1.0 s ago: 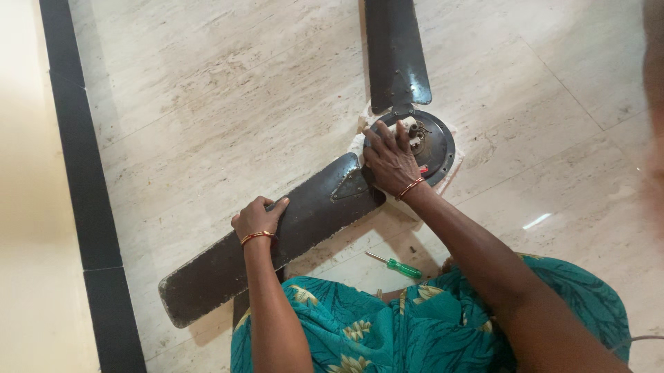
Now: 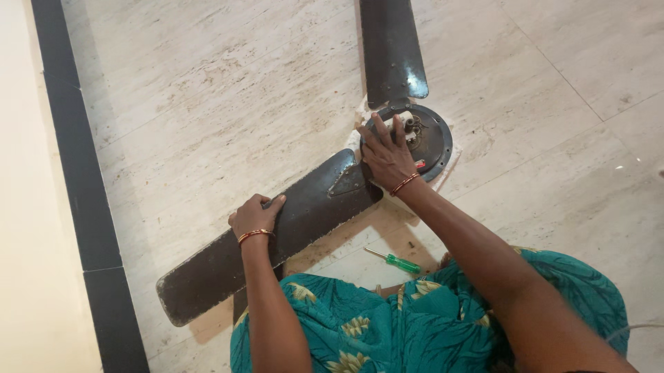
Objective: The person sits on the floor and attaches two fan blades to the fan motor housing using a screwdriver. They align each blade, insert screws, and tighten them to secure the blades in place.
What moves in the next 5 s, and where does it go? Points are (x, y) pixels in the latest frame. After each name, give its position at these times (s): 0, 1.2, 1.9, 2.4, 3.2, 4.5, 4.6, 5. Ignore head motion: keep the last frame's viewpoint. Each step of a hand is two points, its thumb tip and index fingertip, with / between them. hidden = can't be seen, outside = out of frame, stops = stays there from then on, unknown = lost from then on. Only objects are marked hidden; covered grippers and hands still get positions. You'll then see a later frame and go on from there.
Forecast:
green-handled screwdriver: (395, 261) (390, 258) (404, 142) (402, 160) (394, 162) (394, 164) (392, 163) (381, 166)
right hand: (365, 159)/(369, 151) (401, 260)/(396, 250) (407, 147)/(405, 135) (402, 158)/(401, 147) (397, 163)/(391, 152) (393, 155)/(396, 143) (390, 157)/(393, 145) (367, 166)/(383, 161)

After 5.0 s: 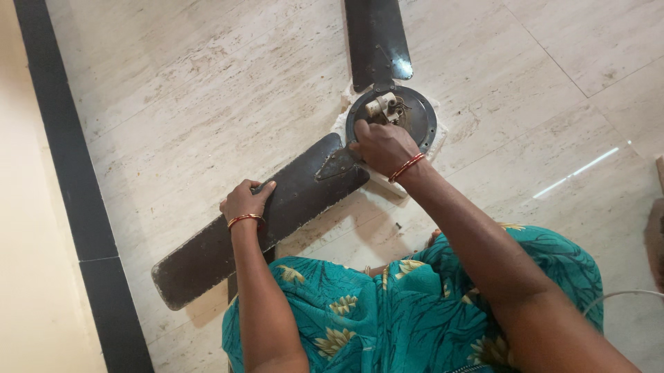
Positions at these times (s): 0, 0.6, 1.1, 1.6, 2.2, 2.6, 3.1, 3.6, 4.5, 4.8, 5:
green-handled screwdriver: (363, 143) (368, 141) (369, 145) (366, 150) (382, 132) (376, 134) (375, 137) (357, 141) hidden hidden hidden
right hand: (351, 144)/(367, 140) (365, 138)/(372, 127) (367, 147)/(378, 139) (361, 152)/(374, 142) (381, 134)/(388, 126) (376, 136)/(379, 125) (382, 141)/(374, 135) (365, 137)/(359, 142) (361, 139)/(364, 142) (364, 145)/(368, 148) (363, 144)/(362, 142)

